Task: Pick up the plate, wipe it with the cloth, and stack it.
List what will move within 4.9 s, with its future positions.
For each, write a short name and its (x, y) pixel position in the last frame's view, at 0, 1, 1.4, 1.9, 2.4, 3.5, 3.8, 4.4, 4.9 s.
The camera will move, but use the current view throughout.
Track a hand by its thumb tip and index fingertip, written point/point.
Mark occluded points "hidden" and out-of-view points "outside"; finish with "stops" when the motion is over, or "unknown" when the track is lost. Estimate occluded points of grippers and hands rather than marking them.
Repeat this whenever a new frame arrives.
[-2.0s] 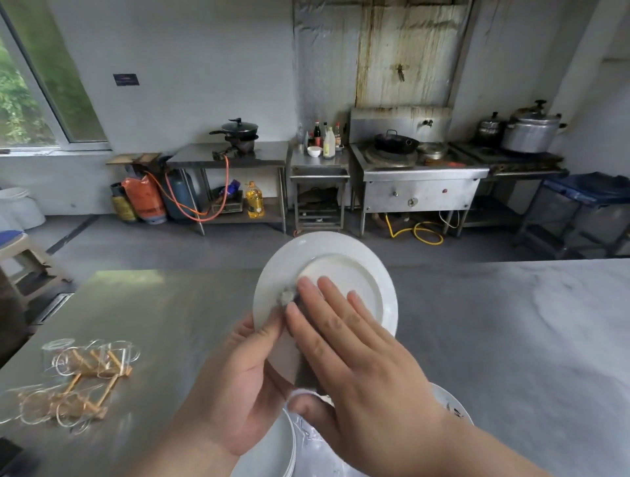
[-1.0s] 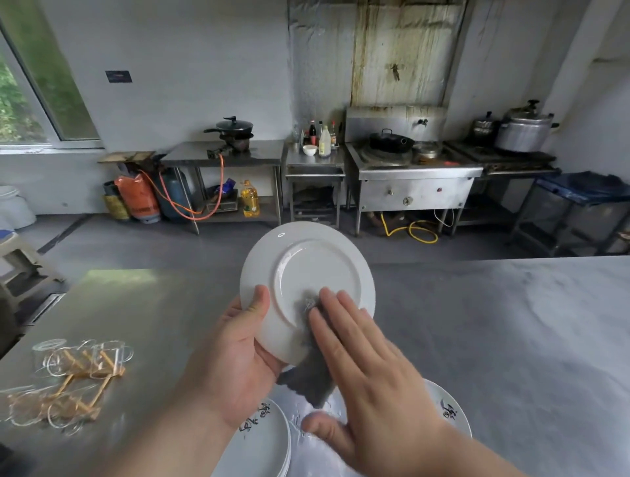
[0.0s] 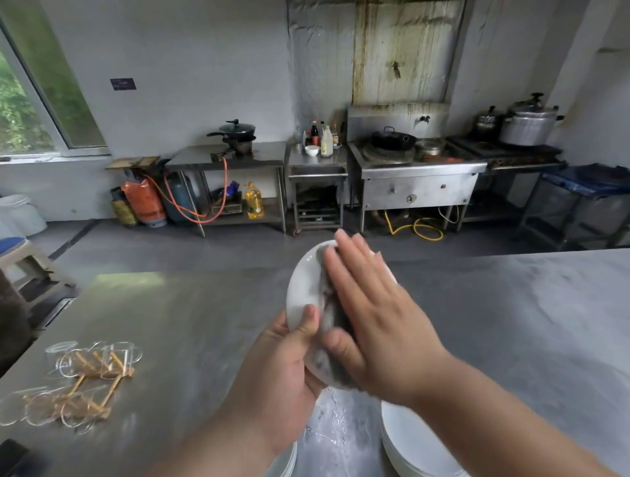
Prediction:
gray cloth: (335, 320) (351, 317) (364, 300) (375, 301) (400, 311) (395, 294) (369, 330) (368, 344) (390, 327)
white plate with calligraphy: (340, 313) (328, 311) (345, 301) (348, 289) (362, 315) (366, 293) (352, 273) (344, 296) (373, 301)
left hand: (318, 302)/(342, 287) (307, 318)/(322, 300) (308, 297)/(332, 285) (300, 287)/(326, 271) (307, 294)/(334, 295) (320, 282)/(342, 266) (325, 281)/(346, 264) (304, 279)/(332, 271) (346, 291)/(363, 284)
right hand: (322, 324)/(330, 252) (361, 293)/(365, 243) (357, 292)/(367, 236) (389, 268)/(397, 227) (394, 275)/(381, 247) (402, 249)/(395, 220) (376, 311)/(406, 261) (373, 341)/(390, 282) (379, 330)/(405, 287)

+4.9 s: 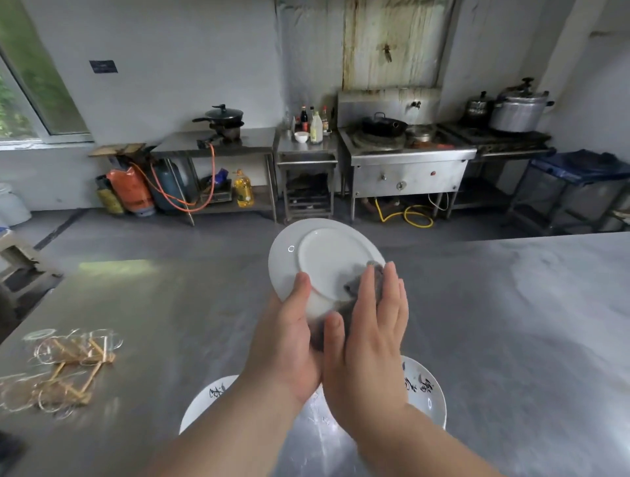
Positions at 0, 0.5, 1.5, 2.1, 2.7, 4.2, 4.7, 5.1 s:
gray cloth: (349, 307) (424, 350) (478, 428) (463, 429) (329, 393) (230, 332) (255, 319) (251, 344)
white plate with calligraphy: (327, 280) (410, 321) (427, 389) (411, 389) (393, 406) stops
white plate with calligraphy: (222, 413) (222, 413) (222, 413) (222, 413) (222, 413) (239, 312) (269, 307) (267, 302)
left hand: (307, 272)/(328, 266) (363, 309)/(383, 304) (374, 369)/(377, 365) (364, 373)/(353, 374) (238, 406)/(233, 412) (206, 342)/(225, 302) (233, 349)/(257, 302) (231, 352)/(256, 307)
right hand: (337, 309)/(367, 267) (435, 320)/(449, 293) (449, 393)/(448, 372) (437, 394)/(450, 403) (318, 398)/(330, 398) (183, 400)/(243, 334) (222, 417)/(223, 322) (230, 456)/(231, 348)

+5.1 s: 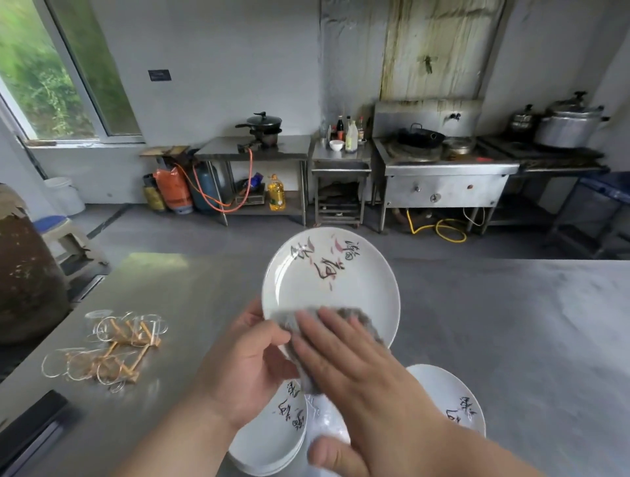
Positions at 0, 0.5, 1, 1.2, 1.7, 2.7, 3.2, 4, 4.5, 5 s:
gray cloth: (317, 334) (334, 351) (349, 357) (343, 303) (337, 308) (372, 306) (360, 303) (349, 332) (372, 300) (356, 332)
white plate with calligraphy: (331, 297) (328, 308) (337, 317) (368, 359) (372, 357) (347, 298) (341, 341) (338, 296) stops
left hand: (294, 341)/(318, 301) (293, 346)/(313, 301) (303, 349)/(323, 309) (322, 380)/(350, 343) (324, 377)/(353, 343) (333, 352)/(342, 294) (308, 328)/(343, 317) (323, 331)/(331, 286) (310, 315)/(335, 287) (322, 324)/(333, 289)
right hand: (305, 431)/(294, 337) (306, 430)/(320, 340) (309, 426)/(344, 347) (334, 374)/(343, 289) (322, 373)/(335, 294) (353, 330)/(383, 275) (346, 326)/(353, 267) (318, 362)/(354, 307) (377, 315)/(381, 270) (331, 371)/(360, 309)

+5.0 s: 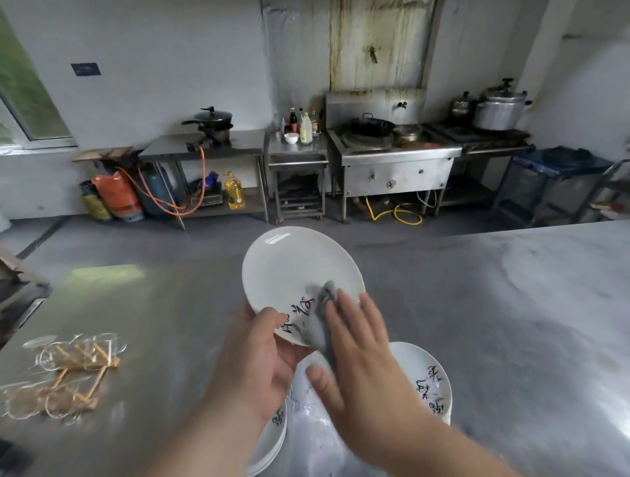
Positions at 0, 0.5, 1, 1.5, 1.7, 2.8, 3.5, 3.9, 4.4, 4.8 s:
gray cloth: (323, 320) (369, 364) (411, 312) (344, 294) (295, 327) (317, 326) (366, 289) (395, 296) (434, 288) (485, 295)
white plate with calligraphy: (303, 287) (328, 332) (367, 357) (336, 327) (316, 310) (306, 301) (364, 340) (385, 329) (401, 306) (440, 298)
left hand: (290, 317)/(297, 280) (316, 339)/(315, 314) (334, 345)/(332, 312) (296, 305)/(321, 292) (275, 291)/(305, 283) (266, 290)/(299, 277) (355, 325)/(357, 306) (366, 318)/(376, 299) (361, 295)/(383, 278) (418, 305)/(419, 283)
right hand: (301, 361)/(325, 297) (390, 359)/(364, 348) (414, 274)/(391, 288) (340, 326)/(339, 267) (292, 397)/(291, 308) (303, 355)/(328, 281) (355, 289)/(358, 240) (395, 297)/(387, 237) (443, 270)/(436, 233) (480, 307)/(484, 253)

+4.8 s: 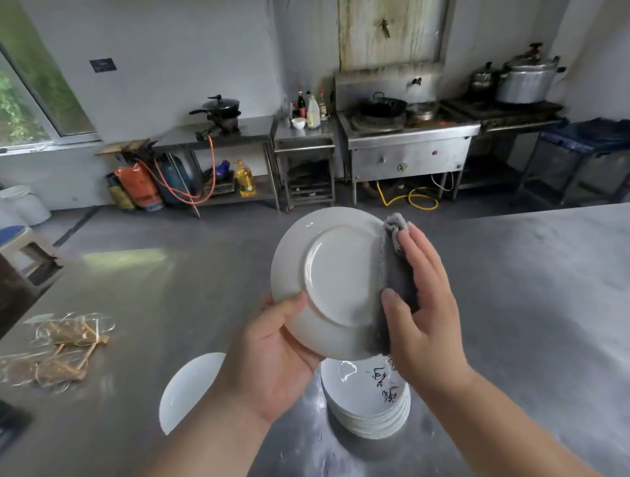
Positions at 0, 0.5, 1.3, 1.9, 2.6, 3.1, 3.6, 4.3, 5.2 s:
gray cloth: (396, 280) (378, 320) (408, 265) (415, 268) (397, 289) (420, 339) (439, 376) (410, 365) hidden
white plate with calligraphy: (340, 283) (354, 290) (384, 298) (387, 300) (364, 290) (360, 313) (373, 346) (365, 365) (340, 370)
left hand: (307, 290)/(326, 267) (310, 280)/(353, 275) (312, 264)/(355, 260) (375, 306)/(383, 288) (342, 283)/(359, 282) (328, 301)/(347, 298) (343, 337)/(329, 362) (323, 361)/(322, 354) (173, 393)/(166, 394)
right hand: (389, 293)/(399, 236) (372, 332)/(396, 281) (420, 280)/(395, 232) (411, 267)/(404, 236) (402, 288)/(412, 264) (405, 292)/(403, 318) (415, 342)/(415, 356) (398, 371)/(402, 354) (250, 373)/(259, 371)

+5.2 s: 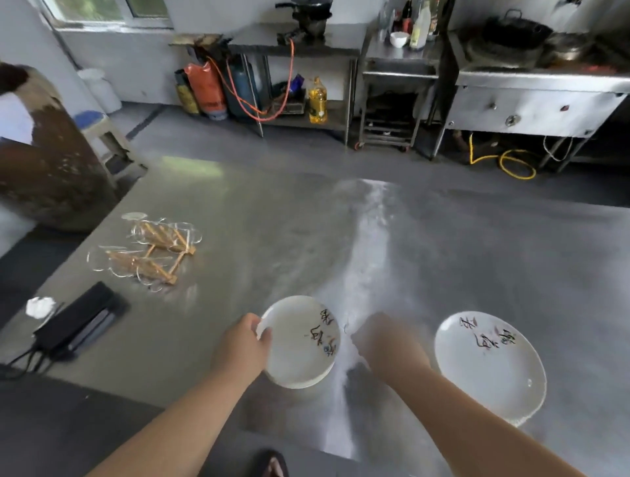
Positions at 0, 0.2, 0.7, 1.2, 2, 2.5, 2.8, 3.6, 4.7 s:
gray cloth: hidden hidden (354, 331) (320, 225) (380, 209) (397, 203) (364, 261) (386, 195) (460, 215)
white plate with calligraphy: (297, 339) (292, 337) (285, 301) (300, 254) (414, 238) (391, 215) (362, 196) (403, 221) (398, 199)
left hand: (267, 327)/(260, 325) (263, 332)/(251, 338) (266, 302)/(264, 301) (280, 278)/(296, 235) (343, 268)/(367, 212) (328, 259)/(350, 196) (318, 247)/(336, 186) (348, 268)/(375, 208) (352, 252)/(360, 202)
right hand: (360, 336)/(367, 335) (334, 341)/(346, 340) (342, 322)/(341, 322) (321, 249)/(324, 210) (362, 291)/(376, 211) (369, 271)/(395, 175) (329, 336)/(362, 250) (351, 247)/(379, 163) (476, 215)/(464, 182)

